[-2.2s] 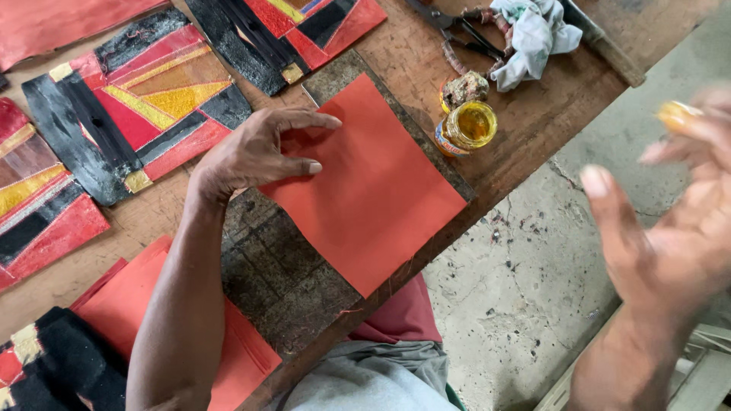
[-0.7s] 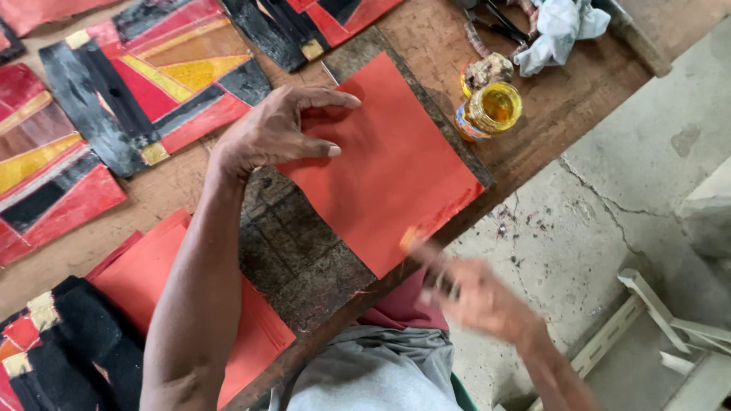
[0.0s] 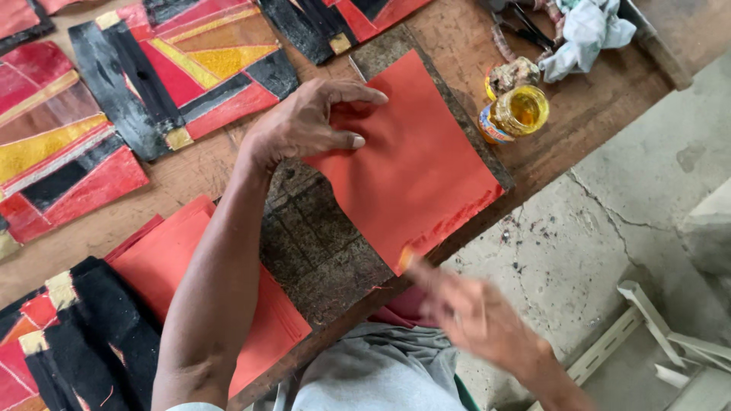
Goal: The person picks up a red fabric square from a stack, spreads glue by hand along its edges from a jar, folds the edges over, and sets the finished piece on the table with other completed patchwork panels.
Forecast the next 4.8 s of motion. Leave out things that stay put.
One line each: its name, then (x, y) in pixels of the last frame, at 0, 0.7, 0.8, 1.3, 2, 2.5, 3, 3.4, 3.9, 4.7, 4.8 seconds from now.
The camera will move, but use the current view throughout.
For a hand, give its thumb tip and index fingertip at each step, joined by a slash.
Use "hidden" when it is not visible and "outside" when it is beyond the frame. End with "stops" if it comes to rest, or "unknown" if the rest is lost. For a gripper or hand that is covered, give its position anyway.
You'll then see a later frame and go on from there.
red fabric square: (404, 162) (403, 156) (405, 155) (408, 150) (410, 150) (415, 153) (415, 153) (408, 157) (404, 158) (422, 157) (428, 154)
left hand: (358, 146)/(382, 99) (358, 137)/(383, 94) (363, 136)/(384, 92) (372, 126)/(392, 83) (373, 127)/(392, 81) (378, 125)/(396, 85) (382, 128)/(402, 80) (366, 130)/(384, 92) (363, 135)/(381, 92) (383, 121)/(413, 102) (401, 129)/(435, 107)
right hand: (423, 310)/(406, 258) (480, 244)/(488, 176) (479, 245)/(480, 178) (477, 251)/(473, 220) (541, 144)/(535, 96) (547, 216)/(546, 132) (451, 304)/(425, 236) (427, 301)/(400, 228) (438, 291)/(412, 225) (514, 230)/(486, 169) (495, 241)/(471, 190)

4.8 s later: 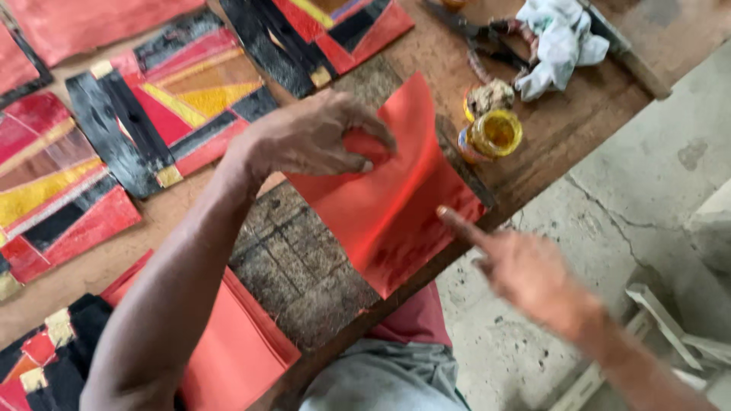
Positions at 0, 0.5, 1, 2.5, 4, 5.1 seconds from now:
red fabric square: (394, 191) (360, 112) (381, 197) (377, 233) (355, 236) (357, 227)
left hand: (367, 168)/(398, 146) (333, 165)/(311, 91) (365, 255)/(321, 196) (350, 291)/(311, 232) (321, 178)/(315, 149) (343, 185)/(360, 142)
right hand: (472, 266)/(446, 217) (538, 190)/(530, 141) (528, 180)/(520, 126) (438, 323)/(434, 259) (430, 303)/(432, 282) (516, 201)/(516, 169)

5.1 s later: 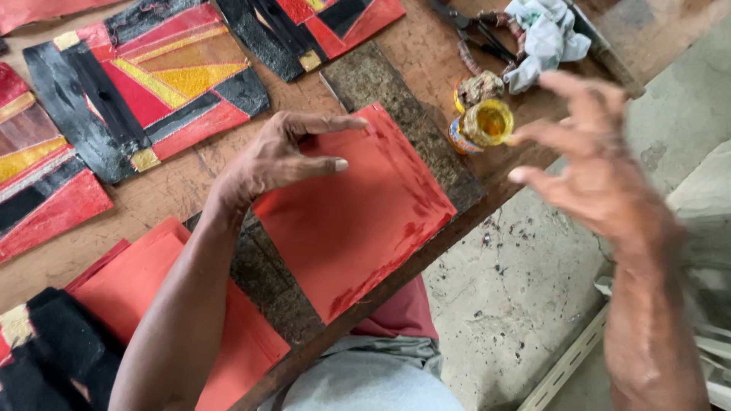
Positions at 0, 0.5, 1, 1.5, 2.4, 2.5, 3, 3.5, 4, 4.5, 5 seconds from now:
red fabric square: (354, 211) (352, 215) (349, 219) (341, 223) (343, 215) (344, 216) (349, 217) (377, 232) (391, 148) (386, 168) (364, 186)
left hand: (339, 167)/(358, 122) (334, 168)/(347, 136) (327, 170)/(346, 142) (323, 177)/(344, 149) (312, 179)/(336, 155) (319, 175)/(340, 155) (328, 178)/(346, 161) (358, 210)/(432, 186) (363, 199)/(332, 125) (401, 226)/(334, 115) (354, 238)/(300, 172)
right hand: (514, 185)/(515, 153) (422, 319)/(403, 242) (356, 392)/(324, 303) (340, 369)/(321, 284) (378, 332)/(327, 295) (397, 338)/(339, 284) (466, 270)/(442, 220) (465, 272)/(464, 249) (513, 168)/(507, 125) (515, 156)/(511, 112) (582, 165)/(606, 130)

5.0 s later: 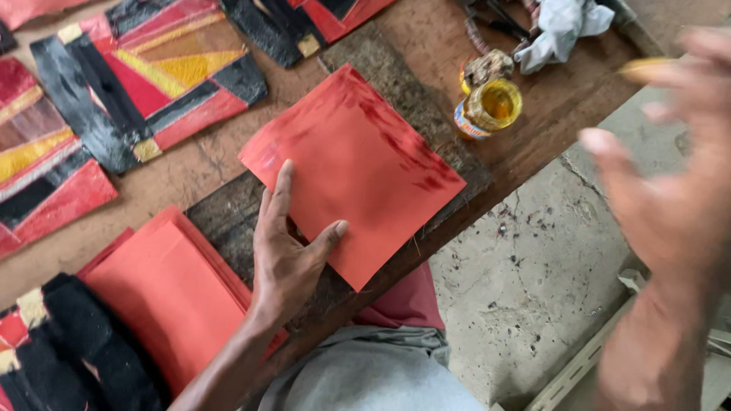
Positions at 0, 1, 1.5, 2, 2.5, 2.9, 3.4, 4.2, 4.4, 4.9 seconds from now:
red fabric square: (353, 174) (335, 194) (321, 200) (314, 201) (334, 194) (341, 189) (339, 185) (338, 190) (335, 192) (331, 194)
left hand: (344, 227)/(287, 160) (323, 255)/(281, 180) (305, 261)/(262, 186) (247, 204)/(191, 138) (282, 90)/(262, 133) (287, 86)/(266, 125) (282, 77)/(264, 116) (278, 87)/(266, 127) (280, 89)/(260, 126) (279, 96)/(270, 127)
right hand: (583, 147)/(608, 107) (413, 317)/(403, 251) (357, 345)/(341, 294) (409, 303)/(417, 246) (391, 305)/(358, 249) (381, 326)/(333, 288) (503, 166)/(501, 114) (533, 205)/(546, 159) (415, 287)/(419, 205) (380, 313)/(369, 234)

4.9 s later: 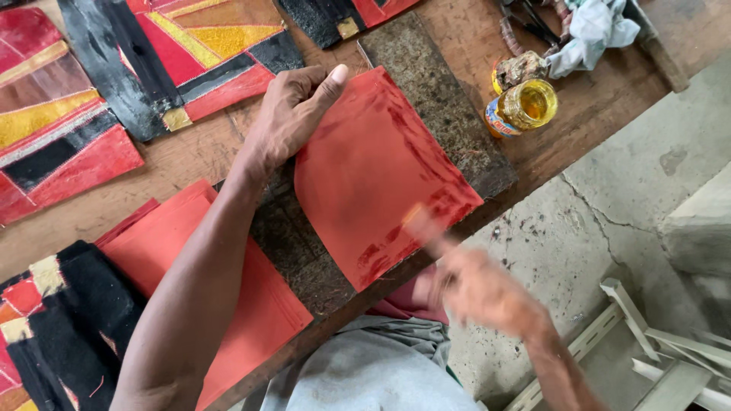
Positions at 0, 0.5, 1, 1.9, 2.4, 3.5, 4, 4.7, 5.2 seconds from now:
red fabric square: (380, 177) (369, 184) (374, 188) (436, 188) (449, 81) (420, 180) (415, 189) (405, 185) (391, 185)
left hand: (343, 72)/(324, 104) (334, 150)/(339, 115) (330, 144)/(345, 129) (397, 180)/(452, 158) (411, 182)/(384, 113) (379, 251)/(360, 212) (373, 263)/(356, 213) (357, 259)/(339, 199) (349, 261)/(321, 204)
right hand: (423, 297)/(412, 220) (355, 349)/(311, 281) (400, 327)/(378, 249) (488, 263)/(489, 223) (581, 166)/(583, 104) (550, 266)/(576, 183) (486, 278)/(483, 213) (425, 311)/(428, 245) (383, 337)/(368, 277)

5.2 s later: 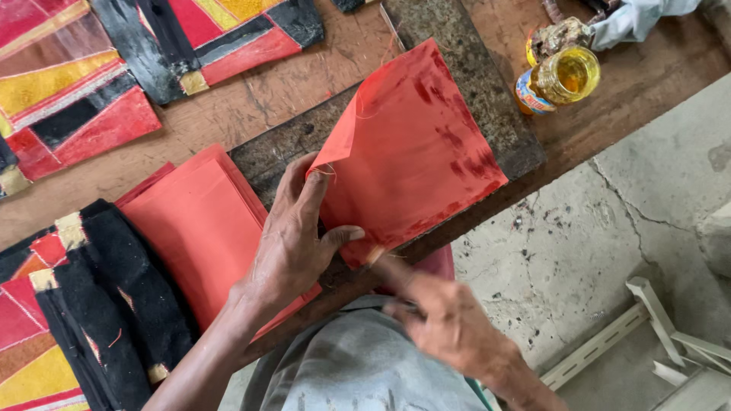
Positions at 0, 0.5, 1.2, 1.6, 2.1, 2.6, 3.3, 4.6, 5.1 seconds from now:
red fabric square: (405, 154) (391, 155) (400, 151) (401, 146) (402, 147) (401, 153) (395, 152) (383, 162) (384, 161)
left hand: (358, 232)/(332, 171) (324, 183)/(289, 143) (368, 71)/(342, 45) (374, 86)/(353, 48) (367, 80)/(354, 52) (366, 94)/(354, 62) (362, 102)/(349, 64) (292, 225)/(306, 188) (308, 222)/(310, 188)
right hand: (389, 311)/(377, 250) (466, 258)/(460, 191) (475, 264)/(452, 203) (584, 149)/(604, 87) (590, 126)/(591, 77) (591, 128)/(601, 64) (477, 263)/(474, 174) (396, 306)/(382, 222) (397, 291)/(371, 214)

